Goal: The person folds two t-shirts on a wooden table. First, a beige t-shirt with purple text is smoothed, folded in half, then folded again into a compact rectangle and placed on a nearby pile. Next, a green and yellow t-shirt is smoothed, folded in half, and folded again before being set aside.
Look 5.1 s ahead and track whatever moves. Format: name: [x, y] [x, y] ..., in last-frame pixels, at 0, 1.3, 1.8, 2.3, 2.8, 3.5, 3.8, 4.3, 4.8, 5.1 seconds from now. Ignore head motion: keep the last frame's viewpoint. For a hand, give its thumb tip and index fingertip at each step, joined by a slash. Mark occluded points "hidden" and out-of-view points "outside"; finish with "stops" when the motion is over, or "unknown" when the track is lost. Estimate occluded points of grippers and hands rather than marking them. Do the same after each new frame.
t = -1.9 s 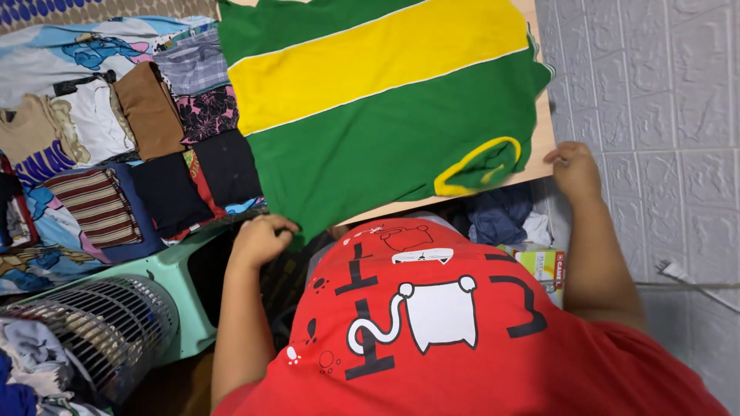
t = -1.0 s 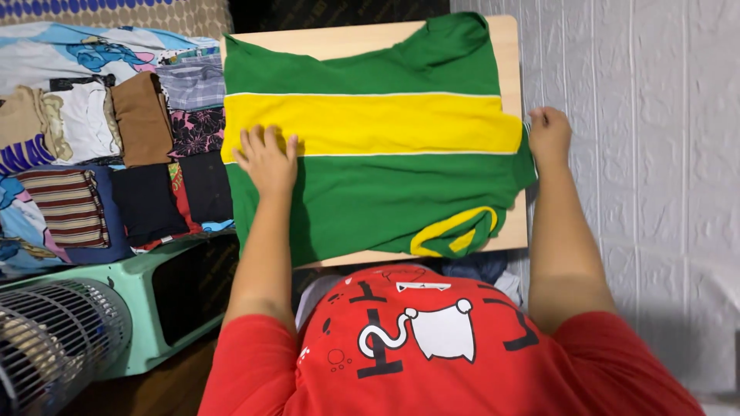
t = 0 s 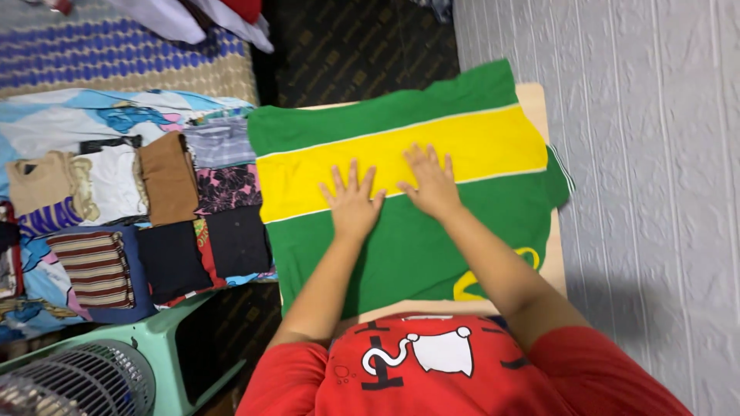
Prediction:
green and yellow t-shirt: [405, 191] [436, 205] [422, 210] [441, 197] [434, 202] [441, 176] [435, 196] [440, 204] [446, 205] [450, 204]
left hand: [373, 188]/[359, 165] [477, 191]/[477, 169] [488, 184]/[481, 150] [408, 249]/[403, 221] [316, 328]/[347, 302] [325, 216]/[319, 214] [316, 238]/[304, 241] [317, 263]/[307, 256] [345, 285]/[324, 285] [331, 286]/[323, 282]
right hand: [418, 172]/[432, 140] [559, 173]/[550, 161] [567, 186]/[571, 184] [525, 273]/[536, 250] [548, 307]/[552, 293] [552, 203]/[552, 202] [572, 226]/[573, 230] [562, 228]/[568, 229] [523, 244]/[536, 226] [462, 255]/[473, 227]

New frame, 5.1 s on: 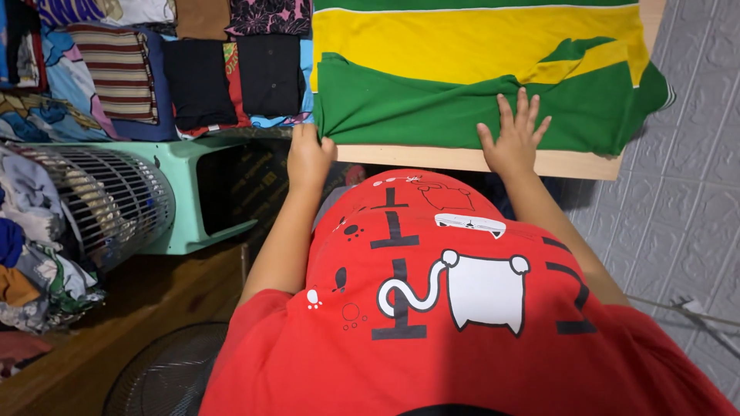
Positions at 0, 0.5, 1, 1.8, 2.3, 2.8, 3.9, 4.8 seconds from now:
green and yellow t-shirt: [480, 60] [477, 66] [477, 65] [479, 68] [480, 68] [479, 67] [481, 65] [456, 77]
left hand: [325, 138]/[316, 132] [302, 131]/[301, 122] [335, 118]/[318, 115] [322, 94]/[311, 93] [345, 92]/[327, 61] [349, 94]/[335, 68] [331, 105]/[325, 89] [306, 133]/[294, 128]
right hand: [478, 128]/[500, 96] [480, 130]/[501, 100] [479, 132]/[500, 101] [479, 133]/[499, 102] [480, 134]/[500, 103] [481, 131]/[501, 100] [480, 128]/[501, 96] [593, 161]/[611, 156]

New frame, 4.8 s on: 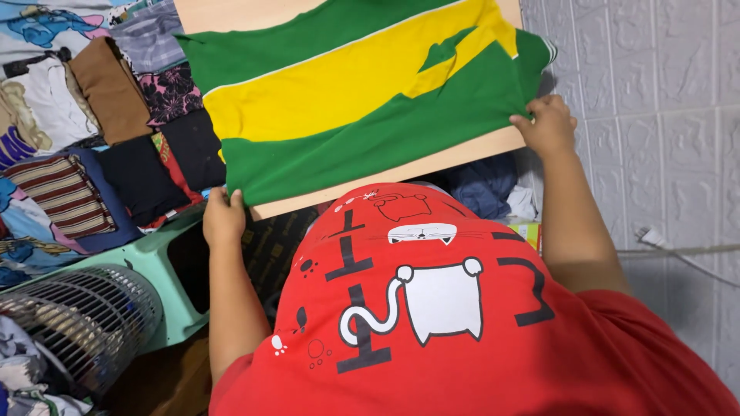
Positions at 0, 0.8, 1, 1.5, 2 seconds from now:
green and yellow t-shirt: [364, 90] [349, 93] [350, 94] [350, 95] [354, 88]
left hand: [239, 192]/[227, 192] [406, 107]/[413, 95] [409, 132]/[418, 118] [425, 122]/[422, 105] [431, 163]/[435, 120]
right hand: [514, 123]/[528, 114] [508, 73]/[504, 69] [511, 104]/[500, 98] [489, 111]/[479, 90] [468, 136]/[478, 120]

